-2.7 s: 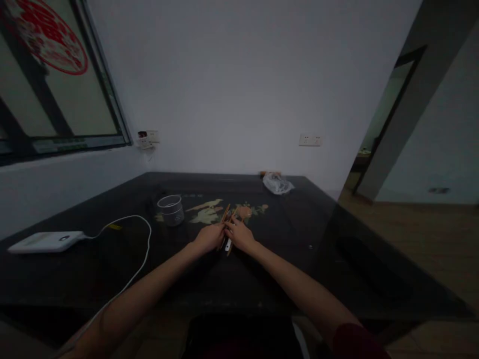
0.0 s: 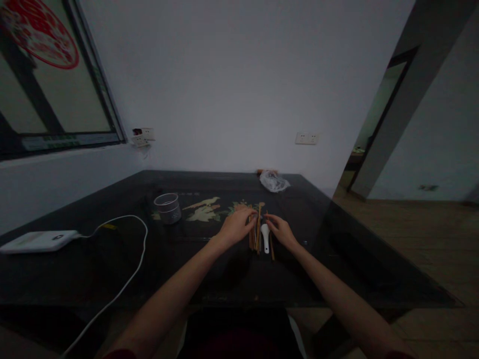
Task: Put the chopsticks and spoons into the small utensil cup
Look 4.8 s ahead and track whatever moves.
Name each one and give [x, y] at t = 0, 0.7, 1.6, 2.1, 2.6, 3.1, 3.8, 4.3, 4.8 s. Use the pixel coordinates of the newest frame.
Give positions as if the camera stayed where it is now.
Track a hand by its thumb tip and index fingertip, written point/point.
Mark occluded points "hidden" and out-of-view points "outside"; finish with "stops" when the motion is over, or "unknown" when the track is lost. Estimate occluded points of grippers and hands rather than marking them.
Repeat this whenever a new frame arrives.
small gray utensil cup: [168, 208] [168, 208] [175, 210] [212, 212] [236, 216] stops
left hand: [255, 219]/[258, 214] [145, 197]/[147, 190] [164, 211]/[170, 206] [203, 210]/[209, 208] unknown
right hand: [266, 222]/[263, 216] [202, 221]/[198, 211] [173, 227]/[181, 204] unknown

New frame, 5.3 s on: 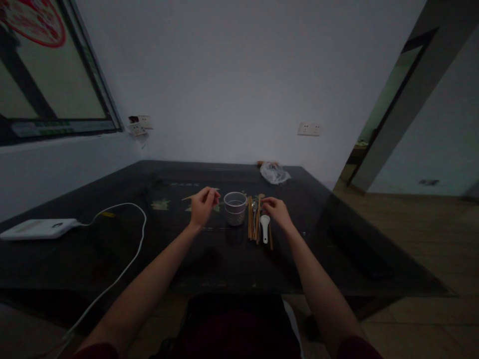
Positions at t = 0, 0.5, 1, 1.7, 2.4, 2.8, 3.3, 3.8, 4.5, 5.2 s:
pair of wooden chopsticks: hidden hidden hidden [272, 213] [273, 223] [273, 223] [273, 224] [273, 225] [274, 225] [279, 217]
left hand: [215, 190]/[219, 198] [258, 249]/[259, 250] [258, 248]/[262, 248] [260, 251]/[265, 251] [262, 257]/[271, 248] [262, 256]/[271, 247] [262, 256]/[271, 247] [262, 257]/[271, 248] [262, 256]/[272, 245] [262, 254]/[271, 239]
right hand: [264, 205]/[260, 202] [257, 211]/[263, 214] [256, 213]/[261, 213] [270, 207]/[271, 210] [272, 218]/[276, 217] [273, 220]/[276, 217] [272, 218]/[275, 217] [267, 212]/[274, 212] [271, 215]/[277, 212] [275, 215]/[279, 213]

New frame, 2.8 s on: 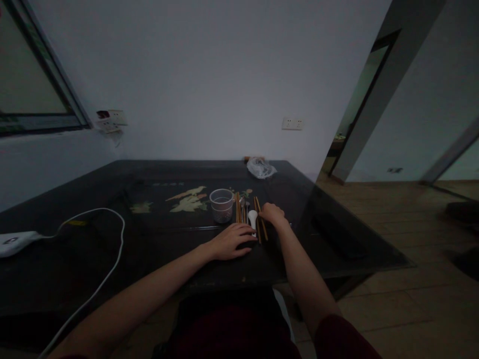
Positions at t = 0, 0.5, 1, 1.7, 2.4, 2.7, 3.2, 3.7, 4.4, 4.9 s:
pair of wooden chopsticks: [260, 217] [260, 218] [260, 219] [261, 219] [266, 211] [263, 210] [245, 202] [238, 196] [235, 205] [237, 207]
left hand: [250, 251]/[258, 241] [249, 251]/[258, 241] [250, 252]/[258, 242] [250, 251]/[259, 239] [250, 248]/[258, 233] [250, 249]/[259, 233] [240, 220]/[243, 216] [237, 223]/[238, 220] stops
right hand: [260, 214]/[263, 211] [259, 213]/[262, 212] [254, 207]/[261, 207] [258, 210]/[264, 206] [261, 210]/[266, 207] [257, 200]/[258, 200] [241, 195]/[242, 195] [234, 202]/[238, 201] [232, 207]/[234, 211] [232, 210]/[236, 212]

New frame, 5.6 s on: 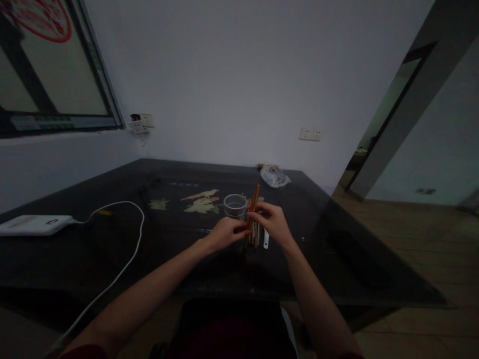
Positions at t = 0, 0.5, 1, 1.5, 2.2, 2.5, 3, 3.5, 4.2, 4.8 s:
pair of wooden chopsticks: [251, 213] [255, 211] [255, 213] [266, 177] [237, 188] stops
left hand: [249, 232]/[248, 235] [228, 202]/[229, 198] [240, 222]/[233, 202] stops
right hand: [248, 213]/[247, 210] [250, 210]/[251, 210] [253, 209]/[252, 207] [266, 172]/[264, 172] [233, 186]/[234, 186] [233, 188]/[234, 188] stops

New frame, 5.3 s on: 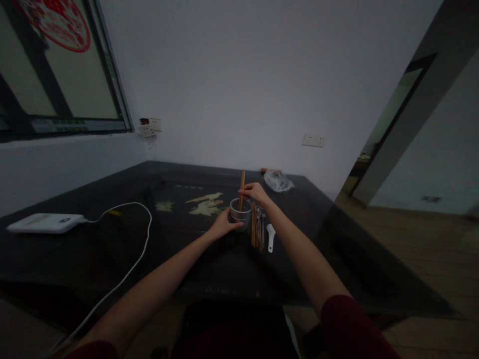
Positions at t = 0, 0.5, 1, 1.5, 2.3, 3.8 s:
left hand: [243, 224]/[239, 209] [243, 224]/[238, 208] [243, 226]/[238, 208] [243, 226]/[238, 209] [242, 226]/[237, 207] [255, 235]/[247, 235]
right hand: [238, 192]/[241, 194] [237, 191]/[241, 190] [254, 191]/[257, 190] [273, 214]/[275, 216] [271, 217]/[273, 219] [267, 219]/[269, 223]

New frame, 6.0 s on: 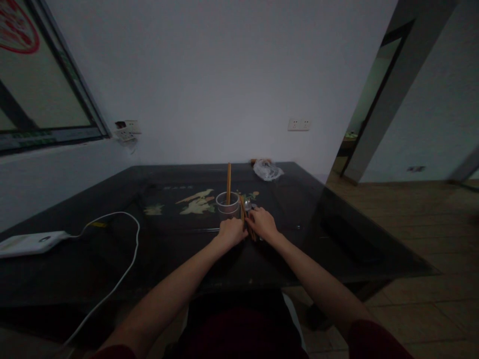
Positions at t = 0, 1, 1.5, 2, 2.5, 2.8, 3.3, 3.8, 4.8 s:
pair of wooden chopsticks: [243, 213] [243, 214] [243, 214] [253, 208] [257, 197] [249, 197] [243, 203] stops
left hand: [246, 231]/[240, 228] [245, 231]/[240, 229] [246, 229]/[240, 229] [253, 227]/[246, 229] [254, 217]/[248, 219] [243, 200]/[243, 195] [244, 201]/[245, 200] [247, 204]/[246, 205] [247, 203]/[245, 204]
right hand: [247, 219]/[250, 220] [253, 220]/[255, 219] [251, 217]/[255, 219] [253, 208]/[254, 216] [253, 204]/[255, 208] [248, 210]/[247, 211] [243, 217]/[244, 220] stops

